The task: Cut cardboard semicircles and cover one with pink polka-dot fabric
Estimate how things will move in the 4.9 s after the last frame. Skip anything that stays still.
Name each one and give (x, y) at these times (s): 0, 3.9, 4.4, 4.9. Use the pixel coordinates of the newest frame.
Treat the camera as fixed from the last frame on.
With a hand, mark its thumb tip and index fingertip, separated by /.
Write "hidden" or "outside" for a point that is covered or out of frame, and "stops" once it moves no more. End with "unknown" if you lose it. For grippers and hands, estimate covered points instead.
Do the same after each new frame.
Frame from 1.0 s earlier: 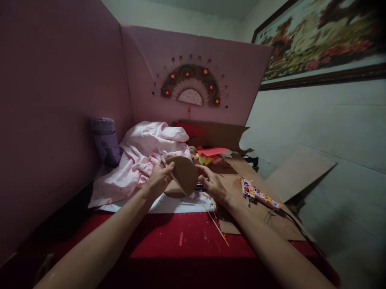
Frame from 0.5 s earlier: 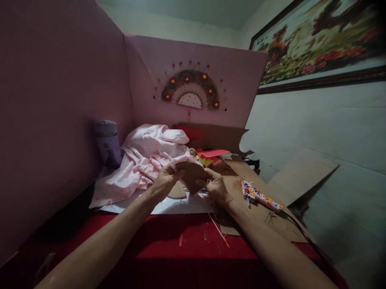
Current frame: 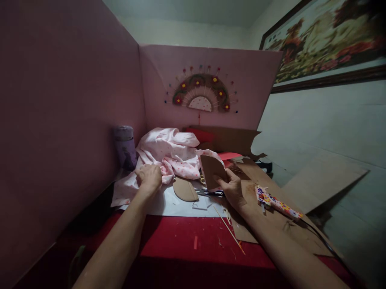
large pink polka-dot cloth: (162, 157) hidden hidden (160, 132)

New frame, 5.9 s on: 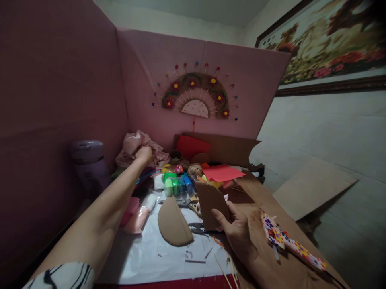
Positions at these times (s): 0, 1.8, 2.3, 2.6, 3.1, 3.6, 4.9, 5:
cardboard semicircle with pink polka-dot fabric cover: (212, 206) (214, 205) (216, 202) (212, 212) (204, 223) (200, 219) (207, 217) (205, 221)
left hand: (155, 152)/(153, 149) (161, 157)/(160, 153) (178, 154)/(177, 151) unknown
right hand: (214, 210)/(215, 208) (216, 210)/(216, 208) (218, 206)/(219, 204) (218, 221)/(215, 207) (213, 232)/(212, 223) (209, 225)/(210, 222) (214, 224)/(210, 213) (212, 229)/(209, 218)

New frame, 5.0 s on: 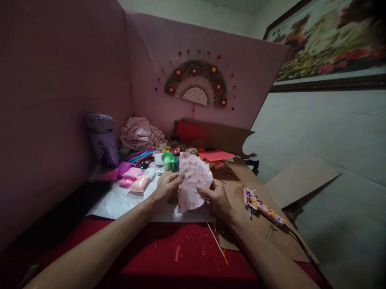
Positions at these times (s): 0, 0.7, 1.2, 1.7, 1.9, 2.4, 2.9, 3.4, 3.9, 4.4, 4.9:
cardboard semicircle with pink polka-dot fabric cover: (194, 182) (190, 192) (191, 194) (196, 189) (196, 191) (196, 193) (181, 174) (191, 182) (190, 184) stops
left hand: (186, 176)/(190, 178) (182, 174)/(185, 174) (177, 173)/(180, 171) (173, 183)/(185, 162) (187, 194)/(207, 183) (195, 198)/(208, 191) (180, 174)/(184, 163) (189, 185)/(191, 174) (189, 187)/(193, 175) stops
right hand: (198, 187)/(197, 182) (195, 192)/(195, 189) (197, 191)/(196, 186) (202, 185)/(200, 180) (202, 186)/(201, 181) (206, 184)/(201, 185) (209, 184)/(196, 177) (201, 190)/(201, 176) (203, 186)/(202, 178) (207, 182)/(204, 184) (206, 184)/(205, 182)

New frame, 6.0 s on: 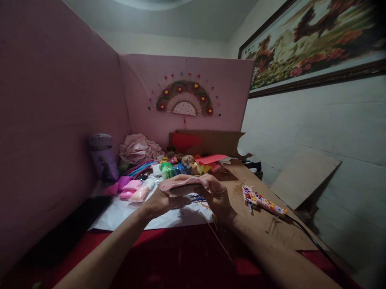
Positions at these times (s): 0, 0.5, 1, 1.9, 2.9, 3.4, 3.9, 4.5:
cardboard semicircle with pink polka-dot fabric cover: (184, 186) (182, 189) (183, 185) (178, 183) (171, 182) (187, 172) (182, 195) (175, 178)
left hand: (191, 204)/(198, 182) (187, 206)/(194, 189) (195, 193)/(199, 184) (183, 184)/(183, 176) (171, 175)/(173, 169) (164, 169)/(178, 162) unknown
right hand: (197, 188)/(201, 189) (196, 189)/(198, 190) (195, 189)/(199, 188) (196, 185)/(195, 181) (193, 186)/(188, 195) (200, 181)/(202, 179) (200, 188)/(198, 186) (204, 188)/(199, 188)

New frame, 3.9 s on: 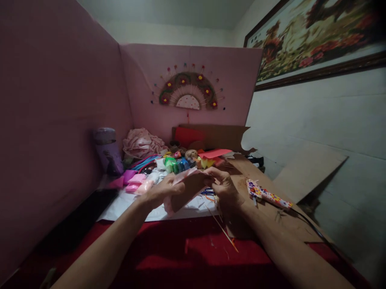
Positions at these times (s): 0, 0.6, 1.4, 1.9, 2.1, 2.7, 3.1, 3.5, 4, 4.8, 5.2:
cardboard semicircle with pink polka-dot fabric cover: (187, 188) (180, 171) (162, 162) (154, 160) (154, 159) (156, 159) (158, 159) (158, 158) (158, 159) (161, 159) (162, 159)
dark blue thread snips: (207, 192) (207, 192) (193, 176) (180, 187) (180, 186) (178, 182) (177, 179) stops
right hand: (205, 182)/(203, 180) (209, 182)/(203, 181) (200, 176)/(193, 189) (183, 186)/(180, 201) (184, 184)/(180, 197) (183, 181)/(178, 194) (184, 179)/(177, 191) (185, 179)/(179, 191) (185, 180)/(178, 191) (185, 180)/(178, 192) (188, 178)/(178, 190)

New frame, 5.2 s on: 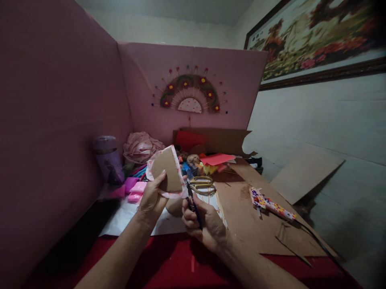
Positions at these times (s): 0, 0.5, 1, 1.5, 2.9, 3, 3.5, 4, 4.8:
cardboard semicircle with pink polka-dot fabric cover: (166, 170) (168, 171) (168, 171) (169, 172) (171, 173) (171, 173) (173, 175) stops
left hand: (166, 172)/(168, 164) (168, 172)/(169, 165) (168, 172)/(170, 165) (169, 173)/(172, 165) (171, 174)/(172, 165) (172, 174)/(173, 166) (175, 176)/(176, 169) stops
right hand: (194, 192)/(185, 205) (194, 192)/(186, 205) (195, 193)/(187, 205) (195, 195)/(189, 206) (195, 193)/(187, 206) (195, 192)/(188, 205) (198, 191)/(191, 204) (199, 192)/(191, 204) (200, 190)/(200, 215)

